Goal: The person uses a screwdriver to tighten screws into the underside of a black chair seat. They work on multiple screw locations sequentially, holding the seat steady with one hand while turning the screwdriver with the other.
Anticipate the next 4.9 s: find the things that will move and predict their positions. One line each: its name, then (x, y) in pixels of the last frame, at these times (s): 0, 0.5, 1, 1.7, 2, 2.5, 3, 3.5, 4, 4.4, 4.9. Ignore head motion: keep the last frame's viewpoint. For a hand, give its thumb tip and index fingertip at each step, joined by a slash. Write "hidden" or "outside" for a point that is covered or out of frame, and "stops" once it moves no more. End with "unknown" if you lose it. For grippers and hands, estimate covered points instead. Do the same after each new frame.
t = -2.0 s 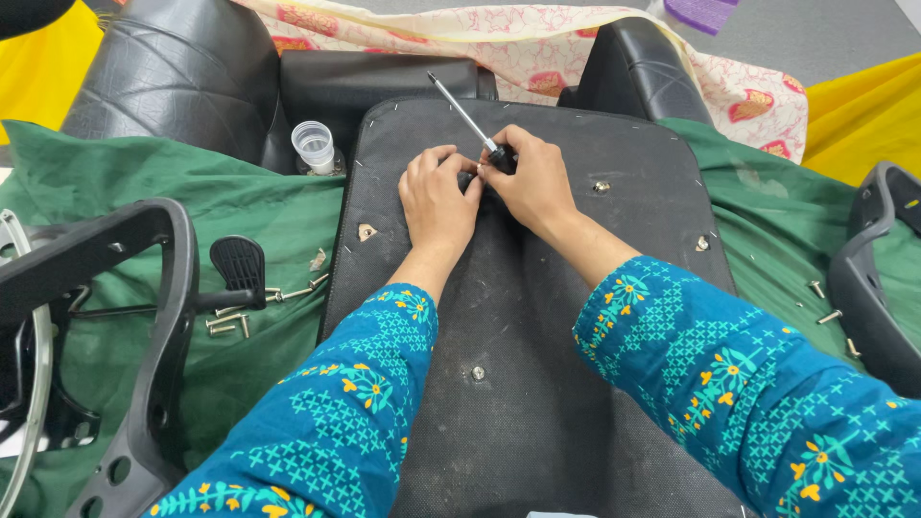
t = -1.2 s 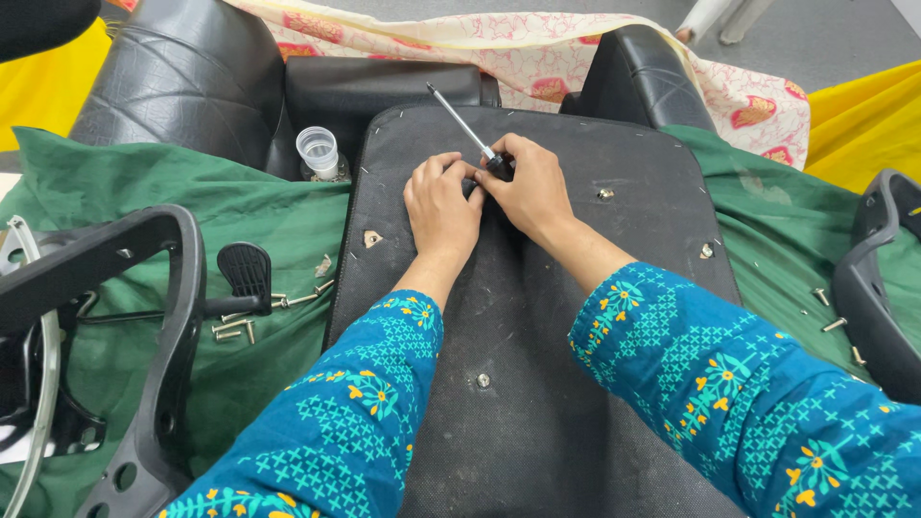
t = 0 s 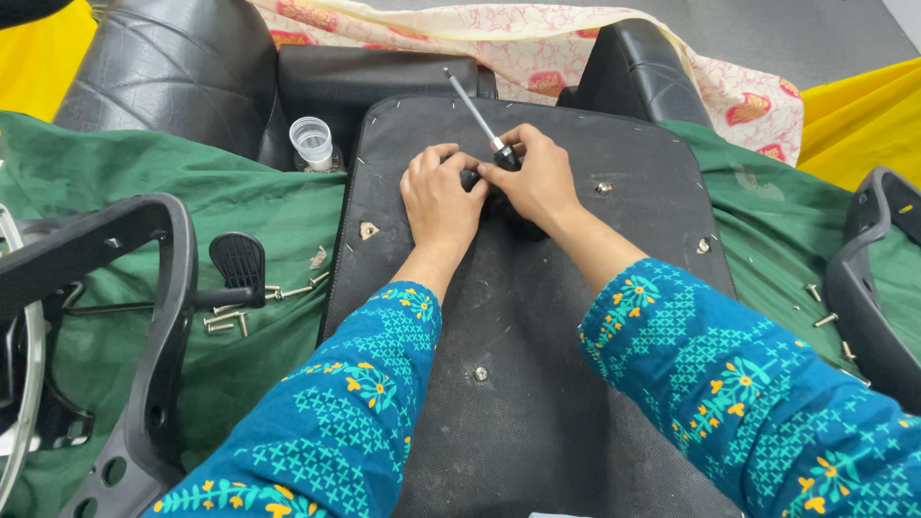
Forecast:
black-handled screwdriver: (505, 155) (521, 175) (547, 111) (530, 106) (529, 107) (531, 98) (522, 88) (523, 86) (530, 86) (529, 94) (527, 94)
silver screw: hidden hidden (486, 160) (481, 164) (481, 166) (485, 165) (486, 162) (485, 168) (533, 169) stops
left hand: (485, 179)/(476, 172) (486, 168)/(482, 164) (483, 167)/(478, 166) (483, 168)/(478, 164) (483, 170)/(481, 166) (484, 170)/(483, 162) (486, 171)/(484, 164) (488, 169)/(479, 165) (483, 201)/(463, 171) (429, 250)/(378, 219) (403, 253)/(348, 231)
right hand: (480, 164)/(502, 144) (526, 183)/(536, 143) (552, 90)/(594, 34) (530, 70)/(567, 16) (531, 67)/(566, 14) (558, 5)/outside outside (527, 2)/outside (510, 15)/outside (515, 28)/outside (515, 24)/outside

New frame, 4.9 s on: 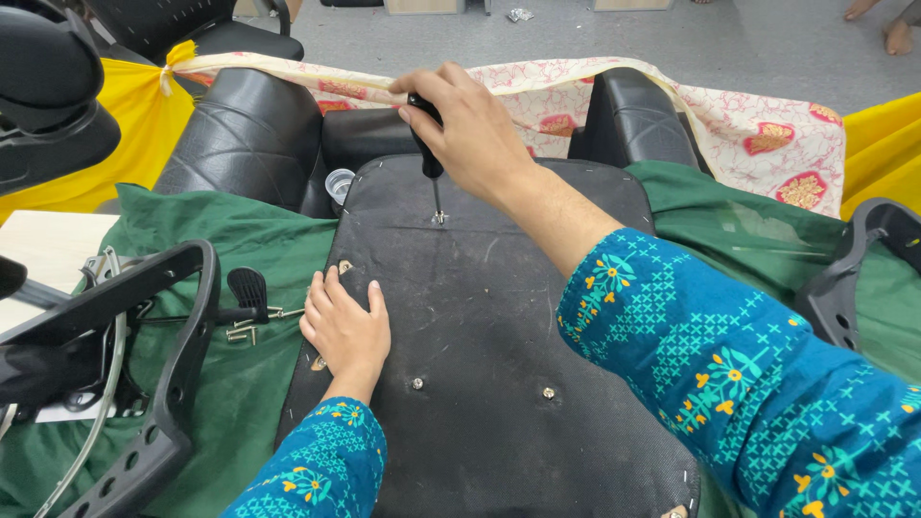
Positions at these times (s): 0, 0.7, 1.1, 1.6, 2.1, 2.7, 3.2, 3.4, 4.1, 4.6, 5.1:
right hand: (409, 113)/(402, 89) (423, 99)/(403, 58) (421, 106)/(416, 63) (422, 100)/(406, 60) (419, 106)/(400, 68) (417, 109)/(399, 77) (424, 107)/(405, 70) (421, 115)/(410, 97) (414, 124)/(411, 79) (408, 126)/(395, 91) (412, 108)/(398, 69)

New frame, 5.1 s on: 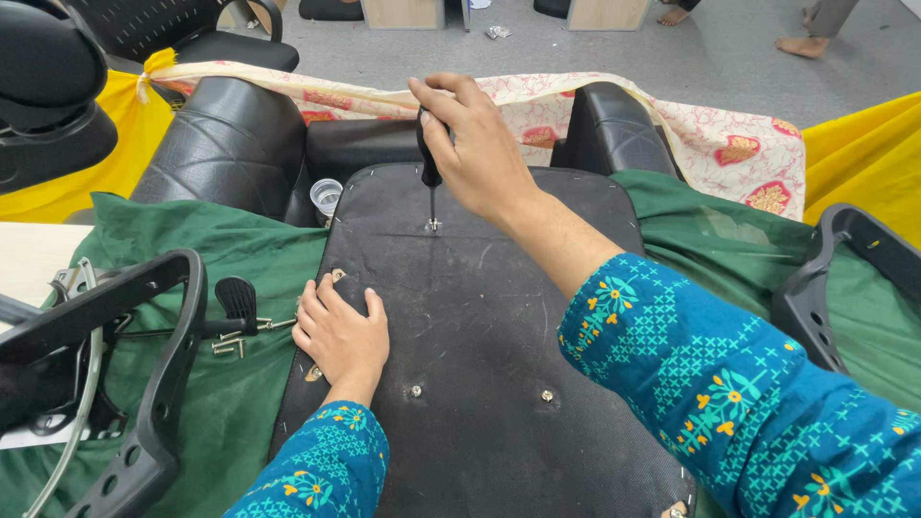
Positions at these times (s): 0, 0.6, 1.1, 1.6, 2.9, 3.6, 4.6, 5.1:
left hand: (368, 293)/(324, 278) (369, 291)/(325, 276) (369, 290)/(325, 275) (368, 291)/(324, 276) (369, 290)/(325, 276) (380, 293)/(328, 273) (373, 309)/(324, 281) (360, 316)/(320, 290)
right hand: (419, 109)/(405, 71) (422, 112)/(406, 84) (430, 113)/(414, 85) (422, 120)/(412, 96) (429, 119)/(411, 85) (423, 134)/(413, 102) (432, 128)/(444, 111) (440, 116)/(439, 107)

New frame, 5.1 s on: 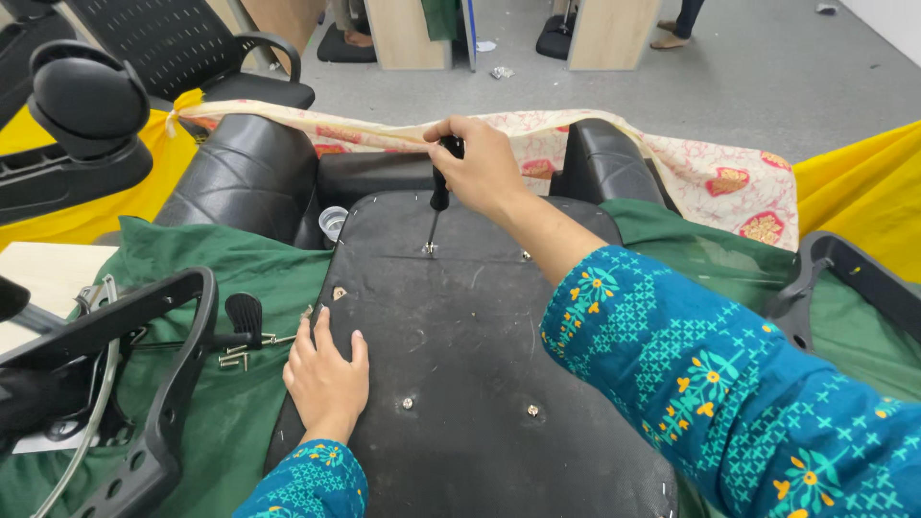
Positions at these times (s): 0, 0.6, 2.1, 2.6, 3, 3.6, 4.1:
right hand: (432, 147)/(432, 139) (427, 164)/(434, 158) (420, 171)/(445, 161) (435, 158)/(425, 141) (428, 162)/(435, 164) (431, 164)/(441, 159) (426, 173)/(433, 156)

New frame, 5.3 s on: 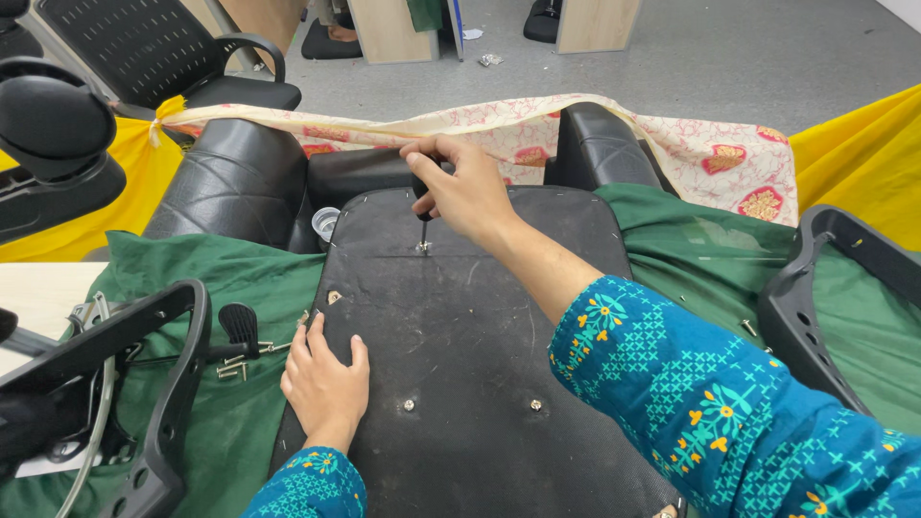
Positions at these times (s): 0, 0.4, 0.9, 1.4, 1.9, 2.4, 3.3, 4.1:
right hand: (414, 157)/(405, 152) (408, 168)/(427, 161) (416, 158)/(407, 139) (408, 151)/(412, 150) (408, 171)/(441, 158) (428, 144)/(413, 128) (410, 164)/(413, 145) (413, 165)/(404, 136)

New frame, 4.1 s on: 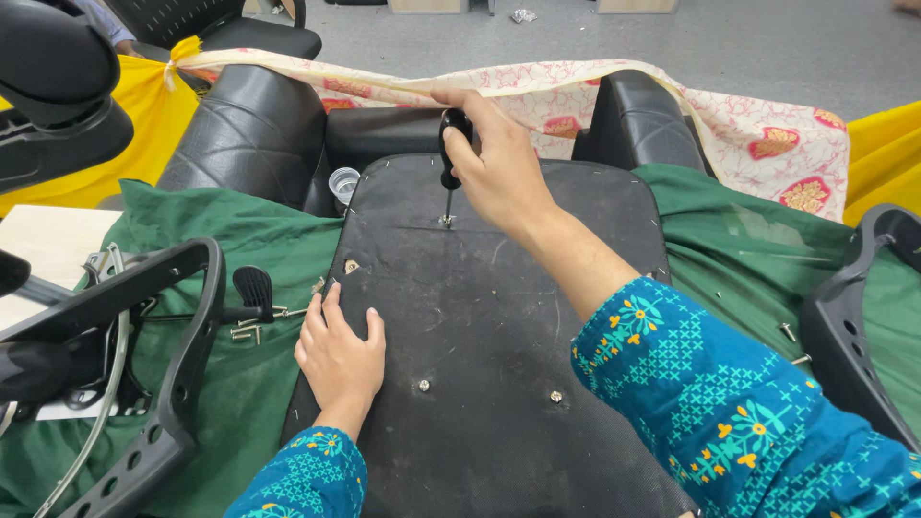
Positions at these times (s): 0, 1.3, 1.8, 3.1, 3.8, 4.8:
right hand: (445, 130)/(437, 97) (427, 128)/(428, 117) (435, 123)/(451, 115) (447, 120)/(439, 97) (446, 118)/(435, 94) (435, 136)/(463, 124)

